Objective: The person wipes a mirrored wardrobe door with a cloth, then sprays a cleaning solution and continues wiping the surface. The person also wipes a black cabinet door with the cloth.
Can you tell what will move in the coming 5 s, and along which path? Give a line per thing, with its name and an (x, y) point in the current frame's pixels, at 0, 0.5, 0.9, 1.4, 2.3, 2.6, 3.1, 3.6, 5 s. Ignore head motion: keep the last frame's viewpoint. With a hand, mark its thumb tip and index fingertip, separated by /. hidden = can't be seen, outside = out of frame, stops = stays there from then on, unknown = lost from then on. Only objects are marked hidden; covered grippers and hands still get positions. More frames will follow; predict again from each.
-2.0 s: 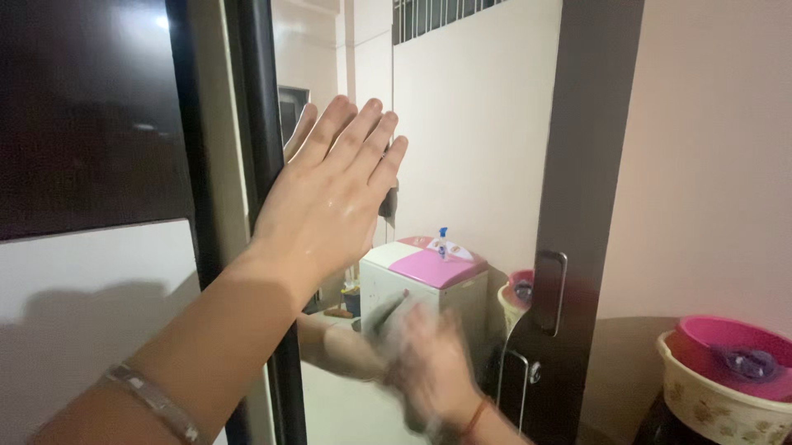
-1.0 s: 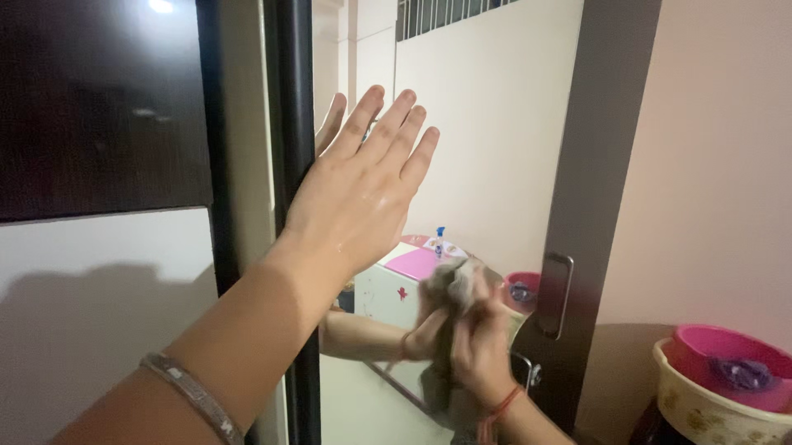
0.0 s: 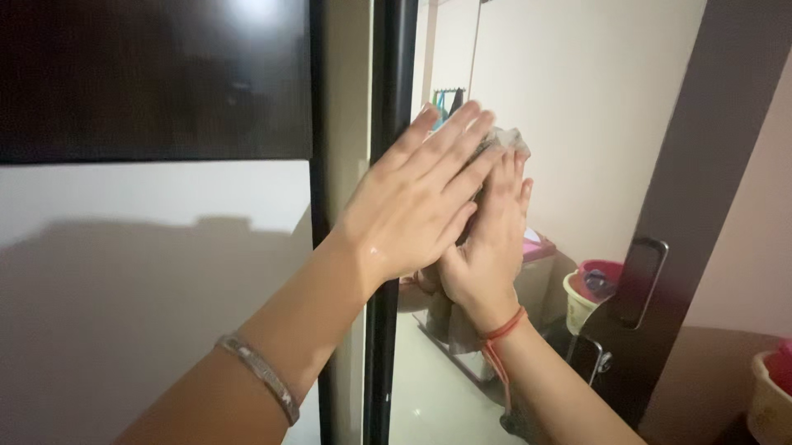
grey cloth with brown stripe: (495, 198) (488, 224) (542, 161) (563, 121) (616, 271) (586, 342) (580, 345) outside (433, 397)
mirrored wardrobe door: (557, 216) (552, 223) (508, 190) (507, 135) (648, 270) stops
left hand: (480, 199)/(500, 131) (464, 211)/(477, 137) (460, 183)/(450, 107) (475, 170)/(443, 93) (576, 265)/(533, 170) (562, 299)/(513, 274) (606, 334)/(522, 348) (604, 442)/(570, 424) (455, 384)/(418, 379)
right hand: (446, 210)/(499, 148) (472, 235)/(493, 185) (522, 173)/(557, 124) (528, 155)/(551, 100) (630, 181)/(607, 106) (590, 235)/(544, 182) (574, 273)/(523, 217) (580, 367)/(536, 374) (546, 349)/(538, 314)

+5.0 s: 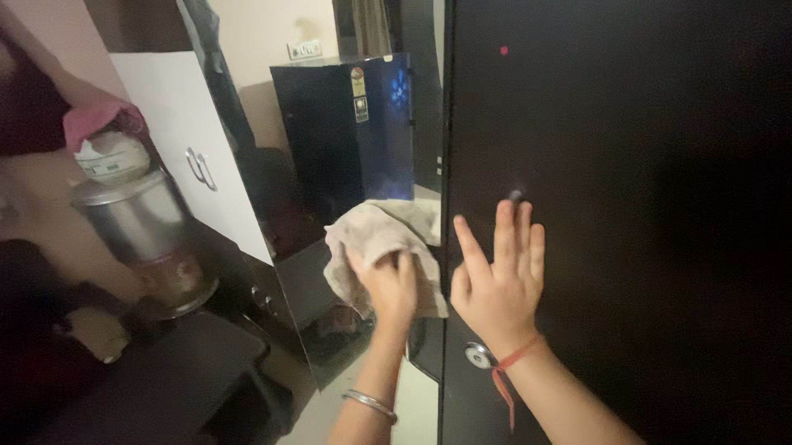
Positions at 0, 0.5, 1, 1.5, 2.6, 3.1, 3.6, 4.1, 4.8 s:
grey cloth with brown stripe: (381, 247) (345, 240) (358, 236) (344, 222) (261, 197) (347, 241) (254, 207) (311, 217) (349, 235)
left hand: (404, 251)/(381, 231) (363, 211)/(353, 213) (387, 216)/(367, 210) (379, 208)/(368, 199) (292, 185)/(290, 188) (383, 226)/(375, 224) (271, 181)/(263, 183) (338, 200)/(340, 207) (395, 223)/(395, 214)
right hand: (471, 260)/(460, 217) (467, 266)/(453, 232) (467, 251)/(454, 209) (442, 225)/(486, 192) (460, 226)/(496, 192) (453, 230)/(484, 194) (461, 235)/(469, 198) (458, 228)/(465, 193) (415, 256)/(391, 216)

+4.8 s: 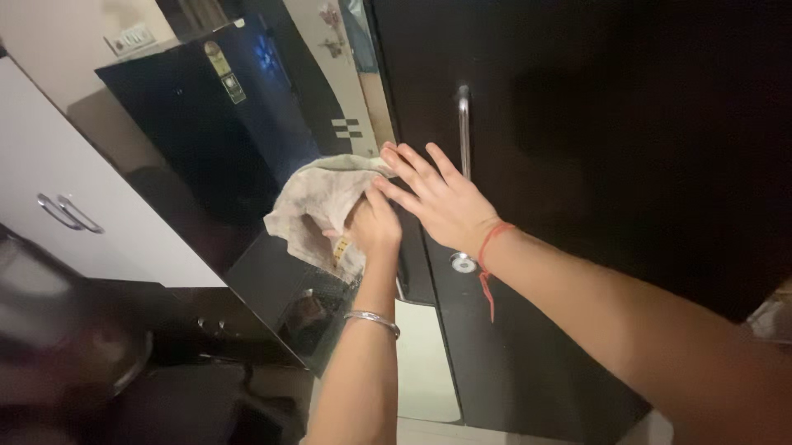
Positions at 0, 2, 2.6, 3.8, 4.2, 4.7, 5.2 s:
grey cloth with brown stripe: (324, 216) (306, 252) (376, 239) (362, 202) (316, 162) (342, 198) (348, 222)
left hand: (371, 184)/(360, 177) (365, 251)/(366, 253) (406, 242)/(407, 231) (394, 195)/(378, 184) (378, 145)/(366, 133) (366, 165)/(373, 172) (362, 191)/(372, 197)
right hand: (415, 204)/(377, 173) (368, 140)/(332, 97) (364, 136)/(324, 89) (370, 137)/(339, 93) (363, 136)/(333, 91) (362, 139)/(330, 96) (356, 152)/(332, 92)

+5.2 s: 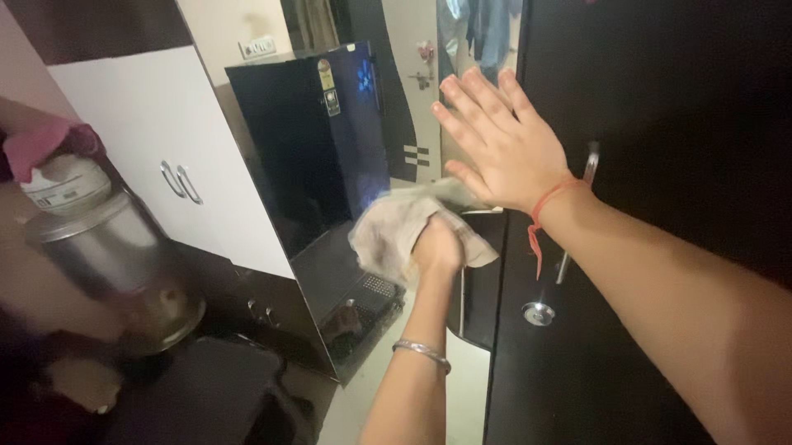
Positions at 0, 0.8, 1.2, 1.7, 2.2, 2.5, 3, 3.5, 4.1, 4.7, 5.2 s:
grey cloth with brown stripe: (411, 237) (414, 252) (434, 250) (366, 252) (296, 257) (385, 277) (356, 261) (294, 256) (413, 277) (303, 261) (405, 256)
left hand: (433, 209)/(438, 219) (440, 240)/(436, 236) (478, 246)/(478, 236) (369, 223)/(368, 229) (314, 224)/(316, 232) (426, 279)/(418, 281) (346, 239)/(356, 249) (297, 242)/(307, 248) (422, 272)/(421, 275) (334, 253)/(339, 260) (422, 261)/(416, 238)
right hand: (447, 167)/(439, 104) (449, 179)/(450, 98) (452, 171)/(461, 89) (457, 161)/(467, 85) (462, 159)/(479, 74) (450, 144)/(464, 68) (467, 145)/(474, 94) (473, 146)/(475, 94) (469, 143)/(470, 82) (467, 139)/(472, 73) (451, 137)/(471, 71)

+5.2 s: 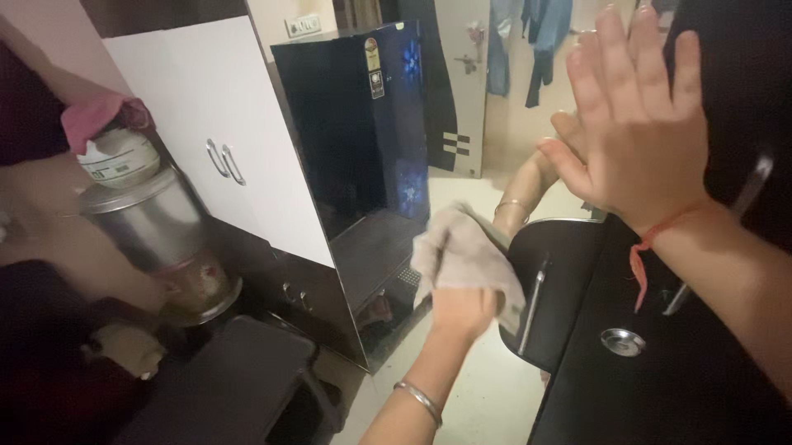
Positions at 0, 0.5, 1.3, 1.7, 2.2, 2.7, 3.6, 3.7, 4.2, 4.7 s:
grey cloth with brown stripe: (464, 262) (468, 260) (450, 264) (439, 224) (573, 90) outside outside outside outside (602, 398)
left hand: (485, 270)/(476, 243) (494, 267)/(492, 275) (500, 270)/(501, 285) (464, 226)/(464, 226) (625, 108)/(639, 89) outside unknown
right hand: (548, 139)/(588, 61) (544, 140)/(577, 52) (541, 147)/(569, 57) (548, 180)/(583, 64) unknown

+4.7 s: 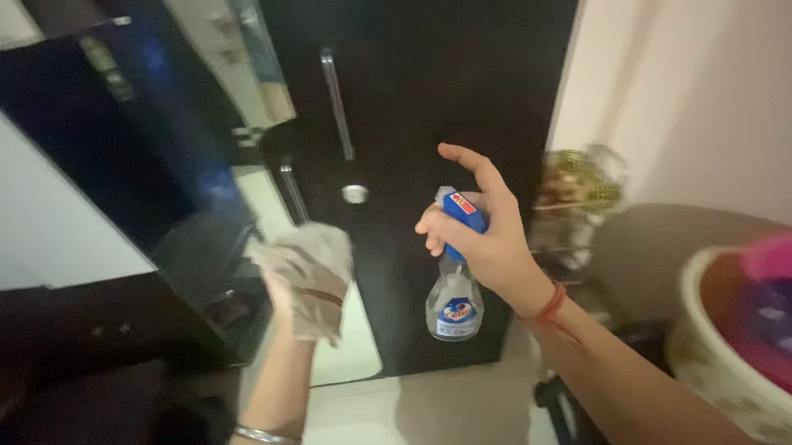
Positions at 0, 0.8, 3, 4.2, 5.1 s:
grey cloth with brown stripe: (307, 274) (192, 312) outside (102, 216) (96, 200)
clear spray bottle with blue nozzle: (455, 272) (152, 222) (113, 214) (141, 176) (141, 165)
left hand: (262, 240)/(299, 222) (64, 277)/(152, 239) outside (119, 184)/(150, 186) (119, 176)/(145, 180)
right hand: (431, 218)/(442, 149) (99, 221)/(90, 181) (31, 196)/(70, 189) (81, 135)/outside (88, 136)/(3, 71)

